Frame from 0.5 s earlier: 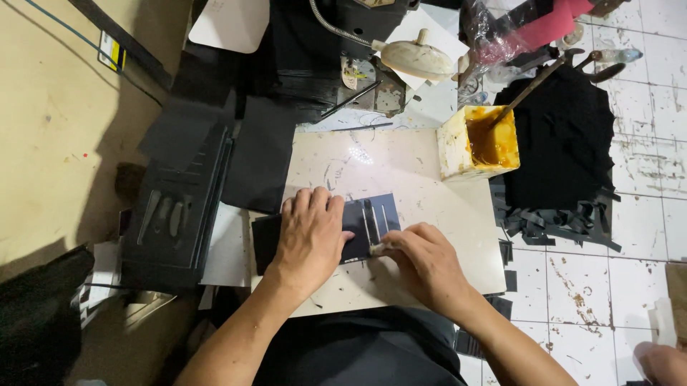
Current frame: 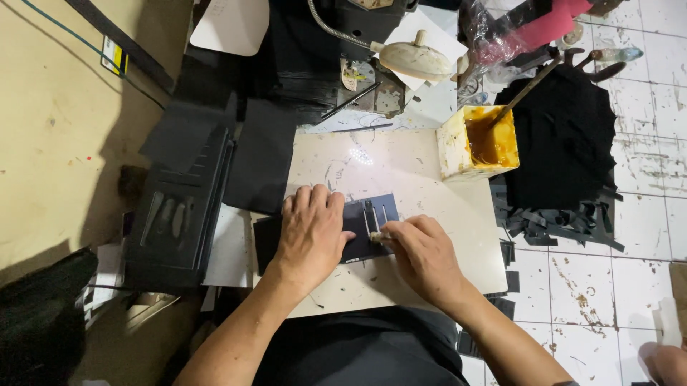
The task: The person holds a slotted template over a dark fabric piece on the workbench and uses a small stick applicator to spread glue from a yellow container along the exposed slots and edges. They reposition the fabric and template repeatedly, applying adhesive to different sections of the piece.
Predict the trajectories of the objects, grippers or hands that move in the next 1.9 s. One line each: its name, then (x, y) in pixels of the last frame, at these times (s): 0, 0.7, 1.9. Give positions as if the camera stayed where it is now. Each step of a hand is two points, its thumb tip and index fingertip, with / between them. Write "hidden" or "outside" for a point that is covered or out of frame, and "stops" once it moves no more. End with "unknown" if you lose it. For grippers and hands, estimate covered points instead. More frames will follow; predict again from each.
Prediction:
dark fabric piece with slotted template: (325, 232) (354, 245) (359, 240)
small glue applicator stick: (381, 237) (495, 150) (390, 186)
left hand: (350, 230)/(336, 208) (343, 237)/(336, 197) (323, 186)/(320, 151)
right hand: (387, 241)/(383, 226) (506, 152)/(508, 136) (393, 181)/(388, 172)

